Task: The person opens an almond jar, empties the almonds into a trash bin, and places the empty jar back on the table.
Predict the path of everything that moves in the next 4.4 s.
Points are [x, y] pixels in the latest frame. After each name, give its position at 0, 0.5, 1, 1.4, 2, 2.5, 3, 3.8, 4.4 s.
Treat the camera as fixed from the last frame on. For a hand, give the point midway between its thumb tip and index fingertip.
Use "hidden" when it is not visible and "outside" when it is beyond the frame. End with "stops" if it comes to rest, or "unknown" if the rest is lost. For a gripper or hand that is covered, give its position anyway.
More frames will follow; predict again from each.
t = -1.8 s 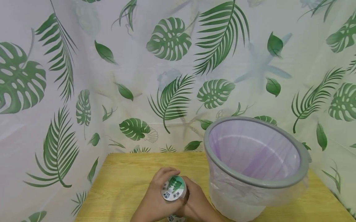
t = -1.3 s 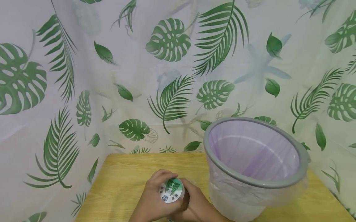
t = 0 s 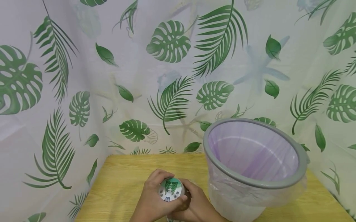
left hand: [187, 181] [188, 181] [187, 182] [187, 182] [187, 183] [186, 183] [184, 182] [181, 180] [180, 178]

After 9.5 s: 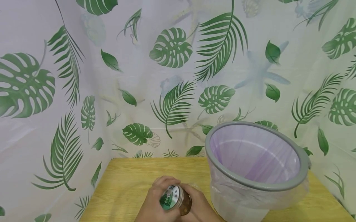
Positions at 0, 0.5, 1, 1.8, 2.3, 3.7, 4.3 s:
white and green jar lid: [171, 197] [169, 196] [169, 194] [168, 194] [169, 196] [168, 195] [163, 192]
left hand: [187, 186] [186, 184] [185, 182] [183, 182] [186, 182] [184, 183] [179, 179]

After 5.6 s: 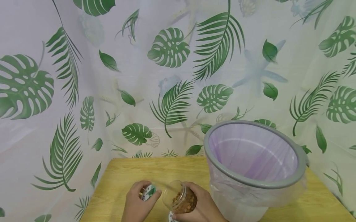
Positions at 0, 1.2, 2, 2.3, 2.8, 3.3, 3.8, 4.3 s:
clear plastic almond jar: [180, 197] [187, 199] [187, 200] [188, 201] [192, 203] [203, 207] [215, 216] [224, 216]
white and green jar lid: [148, 192] [144, 207] [146, 210] [142, 217] stops
left hand: [165, 180] [159, 198] [162, 200] [164, 188] [174, 170] [196, 163] [215, 165] [230, 163]
right hand: [182, 190] [187, 190] [188, 191] [189, 191] [193, 193] [204, 196] [218, 203] [227, 205]

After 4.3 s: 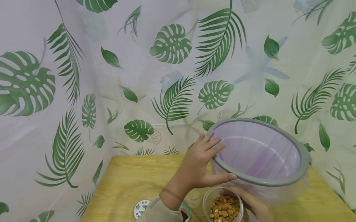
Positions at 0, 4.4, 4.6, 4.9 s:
clear plastic almond jar: [224, 207] hidden [313, 127] [307, 127]

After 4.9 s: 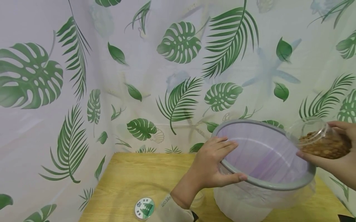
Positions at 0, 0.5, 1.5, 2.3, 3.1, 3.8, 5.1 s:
clear plastic almond jar: [319, 139] [315, 139] [310, 141] [305, 142] [302, 143] [300, 143] [298, 143]
right hand: [311, 134] [306, 135] [301, 136] [294, 139] [293, 140] [289, 141] [288, 140]

